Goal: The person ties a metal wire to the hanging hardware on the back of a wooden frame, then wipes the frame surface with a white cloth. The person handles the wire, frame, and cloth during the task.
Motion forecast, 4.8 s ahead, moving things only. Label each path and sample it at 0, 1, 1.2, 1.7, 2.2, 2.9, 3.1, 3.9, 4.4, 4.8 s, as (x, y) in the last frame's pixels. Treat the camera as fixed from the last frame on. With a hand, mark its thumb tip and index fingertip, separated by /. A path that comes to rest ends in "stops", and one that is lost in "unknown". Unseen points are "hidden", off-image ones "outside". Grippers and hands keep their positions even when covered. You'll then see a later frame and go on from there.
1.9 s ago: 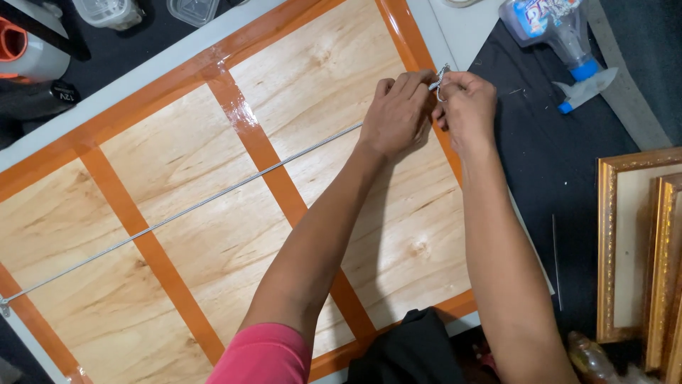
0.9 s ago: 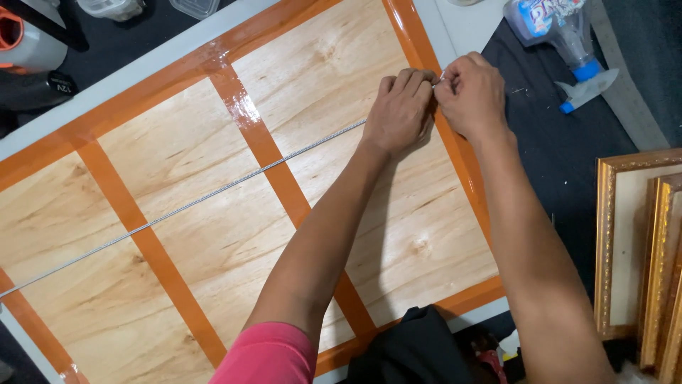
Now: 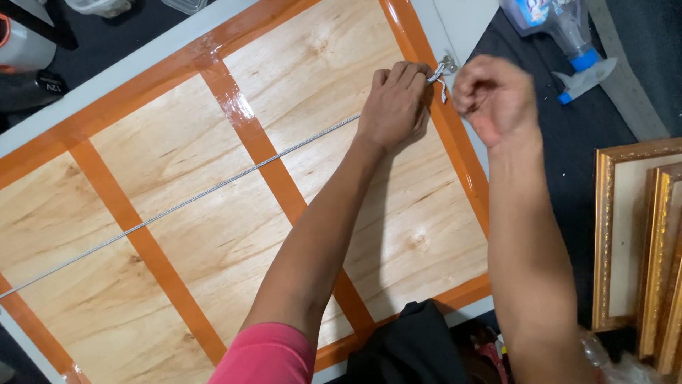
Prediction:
left hand: (426, 90)/(426, 86) (410, 90)/(424, 76) (409, 89)/(425, 74) (409, 86)/(425, 75) (408, 87)/(425, 74) (412, 88)/(424, 76) (412, 89)/(425, 74) (418, 90)/(422, 76) stops
right hand: (476, 72)/(475, 82) (437, 78)/(438, 74) (433, 83)/(435, 71) (442, 80)/(438, 78) (437, 76)/(432, 75) (435, 71)/(434, 73) (435, 72)/(434, 73) (430, 86)/(430, 85) (441, 73)/(442, 76) (435, 74)/(441, 77)

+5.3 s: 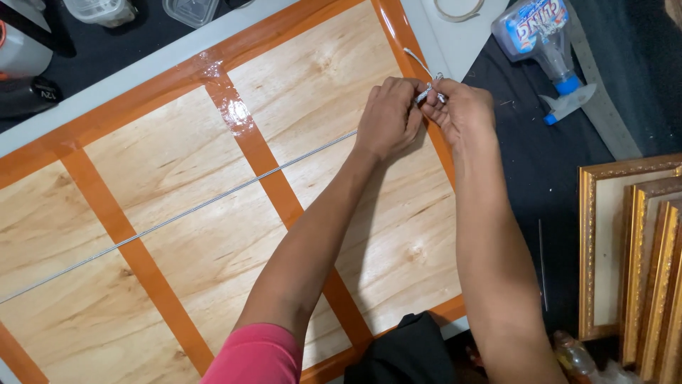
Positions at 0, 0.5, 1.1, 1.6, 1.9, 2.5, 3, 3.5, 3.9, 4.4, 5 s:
right hand: (434, 83)/(435, 87) (439, 89)/(439, 92) (441, 87)/(451, 94) (440, 85)/(450, 92) (440, 92)/(438, 87) (440, 92)/(436, 86) (454, 97)/(451, 109) (453, 113)/(442, 102) (443, 99)/(437, 95) (438, 100)/(438, 104) (420, 89)/(431, 112)

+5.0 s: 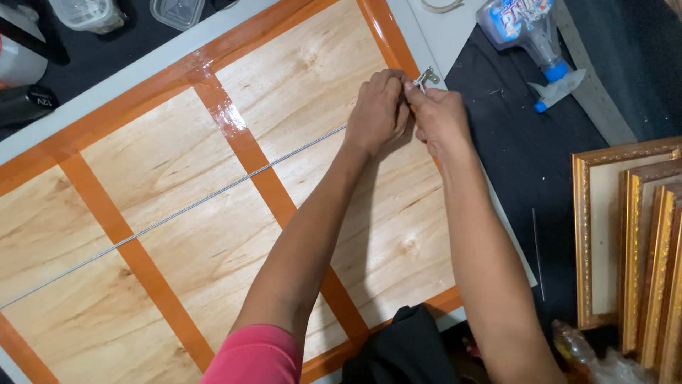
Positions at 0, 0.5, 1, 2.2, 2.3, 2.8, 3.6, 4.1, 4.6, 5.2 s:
silver metal hanging wire: (218, 192) (208, 205) (221, 208) (169, 149) (176, 131) outside stops
small white wiping cloth: hidden hidden hidden hidden (504, 353) (504, 353) (504, 353) (510, 332) (481, 308) (398, 312)
left hand: (402, 99)/(405, 95) (396, 116)/(401, 105) (384, 101)/(387, 108) (125, 153)/(115, 145) (128, 139)/(107, 122) (190, 251)/(156, 233) outside outside outside outside
right hand: (406, 81)/(417, 104) (408, 77)/(412, 84) (439, 67)/(439, 87) (440, 214)/(452, 196) (434, 258)/(439, 238) (418, 329)/(418, 311) (388, 364)/(384, 358) (525, 334)/(514, 312) (490, 308)/(491, 303) (407, 315)/(404, 307)

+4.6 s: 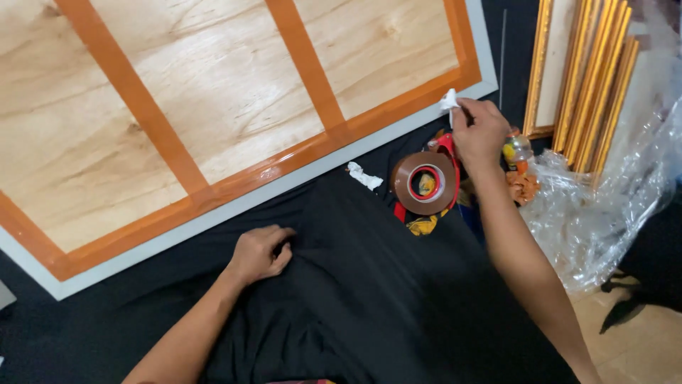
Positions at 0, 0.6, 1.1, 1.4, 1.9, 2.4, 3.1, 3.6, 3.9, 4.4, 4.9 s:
small white wiping cloth: (450, 102) (372, 112) (404, 98) (410, 85) (397, 58) (255, 159) (204, 191) (185, 194) (89, 243) (55, 281) (12, 244)
left hand: (290, 245)/(296, 232) (280, 217)/(261, 180) (238, 208)/(227, 182) (153, 237)/(125, 216) (111, 330)/(107, 323) (141, 316)/(130, 317) (139, 317)/(129, 318) (82, 287)/(34, 284) (93, 274)/(41, 261) (93, 278)/(46, 261) (90, 279)/(41, 262)
right hand: (456, 108)/(459, 99) (379, 121)/(377, 113) (376, 127)/(397, 96) (373, 114)/(400, 83) (407, 64)/(426, 69) (272, 163)/(266, 149) (213, 195)/(208, 190) (196, 199)/(196, 194) (109, 243)/(116, 237) (80, 275)/(80, 274) (42, 241)/(32, 236)

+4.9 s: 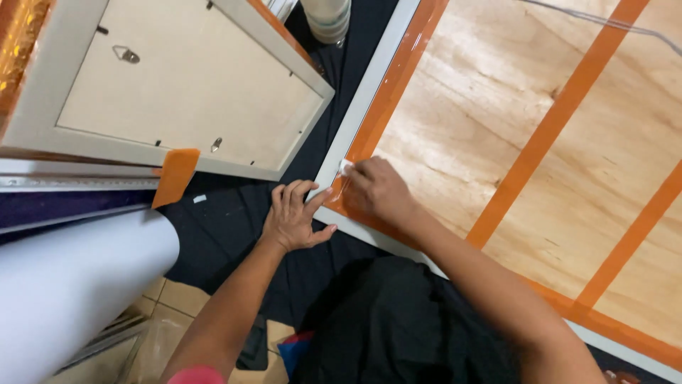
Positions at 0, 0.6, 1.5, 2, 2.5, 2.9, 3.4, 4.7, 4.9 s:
small white wiping cloth: (345, 167) (392, 68) outside outside outside (527, 137) (468, 256) outside outside
left hand: (336, 228)/(333, 189) (334, 228)/(330, 192) (332, 233)/(324, 198) (326, 240)/(319, 204) (329, 233)/(321, 197) (335, 226)/(327, 192) (334, 228)/(325, 197) (559, 234)/(562, 194) (564, 230)/(567, 192)
right hand: (350, 179)/(348, 169) (397, 79)/(395, 74) outside outside outside (536, 152)/(532, 138) (473, 274)/(472, 267) (657, 150)/(679, 145) outside

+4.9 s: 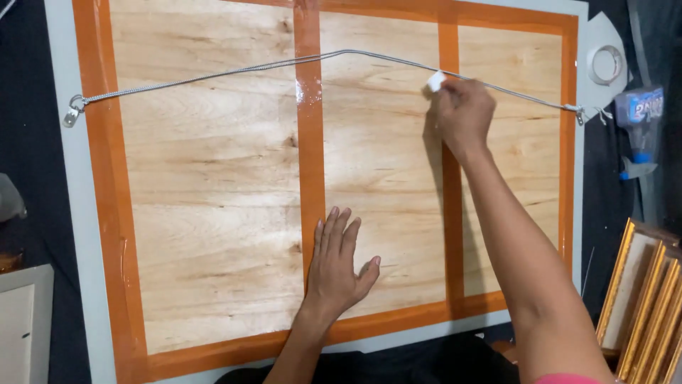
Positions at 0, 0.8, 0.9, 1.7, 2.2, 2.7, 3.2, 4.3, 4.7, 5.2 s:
small white wiping cloth: (436, 81) hidden hidden (556, 135) (559, 199) (534, 270) (476, 297) (286, 342) (374, 280) (321, 209)
left hand: (377, 258)/(359, 221) (384, 257)/(359, 214) (384, 257)/(358, 214) (380, 253)/(364, 218) (383, 264)/(368, 222) (382, 270)/(363, 232) (374, 274)/(364, 240) (332, 257)/(316, 232) (329, 251)/(322, 223) (332, 241)/(317, 212)
right hand: (441, 94)/(441, 87) (539, 31)/(547, 33) (543, 43)/(548, 49) (558, 149)/(558, 143) (552, 223)/(553, 209) (519, 289)/(526, 276) (472, 308)/(471, 299) (298, 352)/(298, 347) (381, 290)/(380, 285) (330, 218)/(339, 219)

